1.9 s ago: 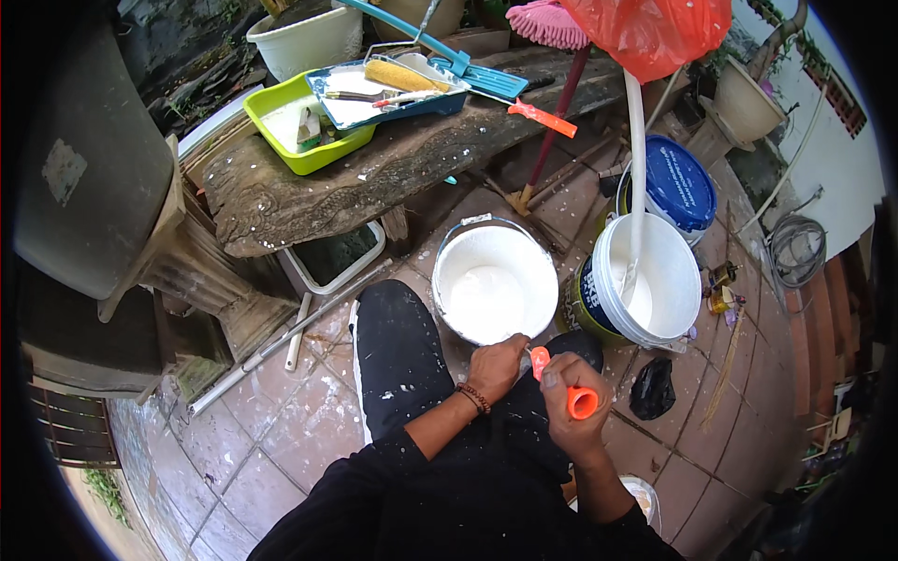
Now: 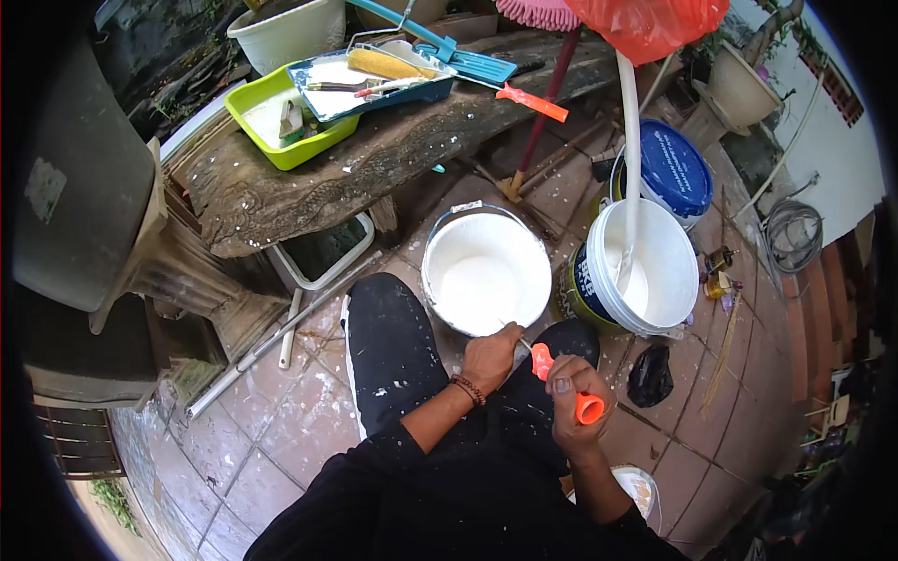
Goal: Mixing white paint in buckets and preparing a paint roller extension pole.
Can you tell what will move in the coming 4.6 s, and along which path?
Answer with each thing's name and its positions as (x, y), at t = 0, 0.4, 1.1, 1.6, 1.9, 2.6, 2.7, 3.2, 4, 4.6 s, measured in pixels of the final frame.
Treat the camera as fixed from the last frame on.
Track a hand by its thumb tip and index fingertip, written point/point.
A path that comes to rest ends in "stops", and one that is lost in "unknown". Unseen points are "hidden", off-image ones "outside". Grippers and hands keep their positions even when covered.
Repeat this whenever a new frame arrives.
paint roller with orange handle: (540, 358) (514, 363) (507, 381) (511, 382) (512, 387) (514, 378) (514, 376) (501, 363) (529, 382) (527, 356)
left hand: (510, 341)/(515, 336) (495, 330)/(504, 318) (493, 345)/(505, 329) (503, 339)/(512, 329) (506, 347)/(514, 339) (497, 346)/(507, 336) (503, 342)/(514, 332) (484, 332)/(494, 325) (516, 352)/(525, 345) (504, 329)/(514, 321)
right hand: (556, 374)/(560, 393) (507, 398)/(517, 411) (485, 460)/(512, 454) (495, 465)/(500, 456) (486, 463)/(504, 461) (507, 426)/(517, 438) (501, 425)/(511, 437) (485, 407)/(503, 419) (506, 450)/(539, 452) (524, 397)/(542, 408)

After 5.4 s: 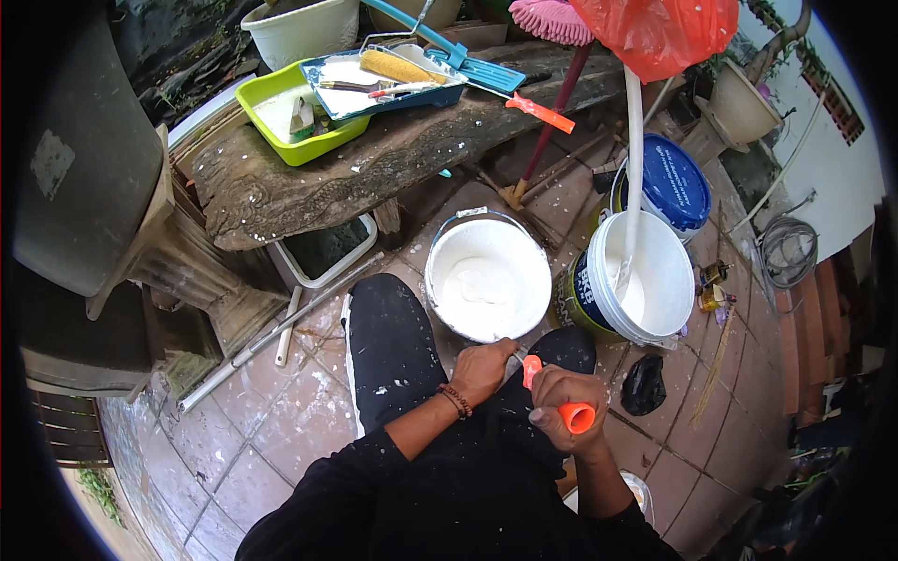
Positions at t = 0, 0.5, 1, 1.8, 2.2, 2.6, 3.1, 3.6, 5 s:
paint roller with orange handle: (532, 367) (511, 355) (526, 340) (533, 371) (513, 362) (524, 348) (539, 346) (514, 365) (528, 363)
left hand: (503, 355)/(512, 348) (496, 328)/(505, 321) (504, 335)/(510, 327) (506, 349)/(516, 340) (495, 334)/(502, 323) (503, 330)/(510, 320) (511, 342)/(517, 335) (495, 337)/(505, 326) (506, 343)/(513, 334)
right hand: (524, 401)/(550, 408) (499, 396)/(518, 409) (524, 356)/(548, 375) (528, 404)/(553, 419) (501, 408)/(521, 419) (521, 378)/(541, 394) (548, 347)/(569, 369) (502, 405)/(519, 418) (522, 396)/(543, 412)

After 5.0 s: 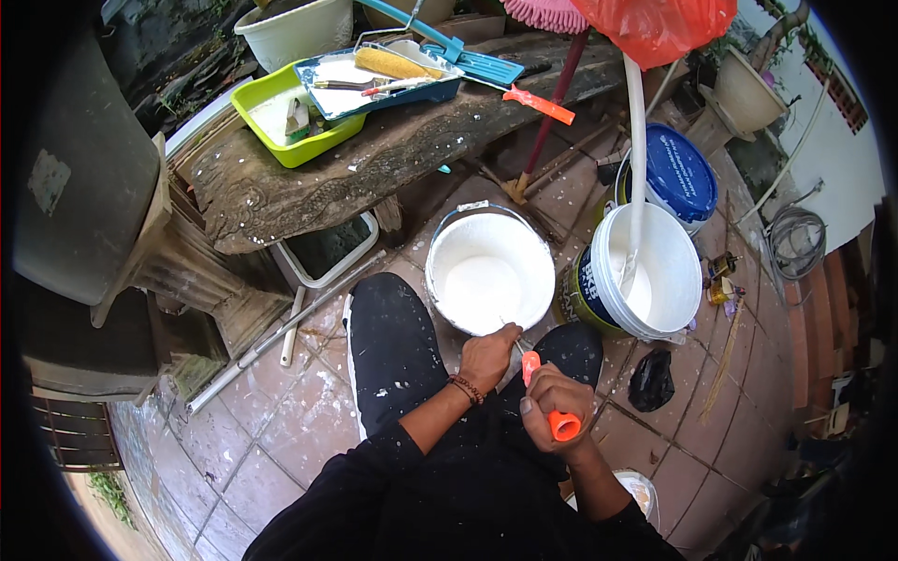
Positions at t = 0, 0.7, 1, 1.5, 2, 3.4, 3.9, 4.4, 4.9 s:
paint roller with orange handle: (530, 362) (520, 347) (527, 362) (533, 361) (528, 365) (532, 339) (533, 349) (521, 352) (533, 332)
left hand: (509, 340)/(516, 332) (501, 326)/(506, 319) (509, 344)/(513, 335) (532, 345)/(536, 324) (516, 337)/(525, 323) (507, 317)/(513, 311) (511, 339)/(516, 331) (505, 327)/(512, 319) (510, 318)/(516, 311)
right hand: (521, 398)/(542, 413) (514, 397)/(541, 401) (527, 425)/(562, 419) (517, 432)/(550, 427) (511, 430)/(540, 431) (532, 372)/(552, 385) (538, 346)/(558, 372) (509, 406)/(535, 412) (536, 355)/(555, 372)

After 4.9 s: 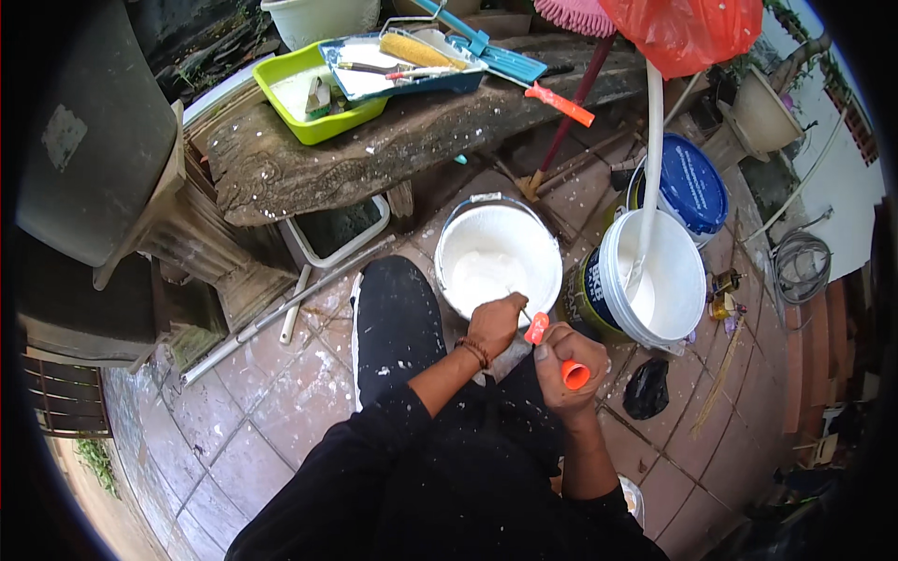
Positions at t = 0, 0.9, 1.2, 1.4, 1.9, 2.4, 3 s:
paint roller with orange handle: (537, 327) (522, 337) (535, 340) (545, 350) (527, 338) (526, 336) (499, 327)
left hand: (514, 312)/(521, 306) (508, 313)/(518, 304) (510, 319)/(516, 311) (515, 333)/(519, 327) (515, 315)/(520, 308) (514, 332)/(525, 308) (506, 338)/(509, 316)
right hand: (540, 348)/(557, 366) (499, 381)/(519, 392) (533, 377)/(555, 390) (550, 381)/(577, 396) (509, 384)/(531, 395) (534, 372)/(551, 330) (633, 179)/(656, 171)

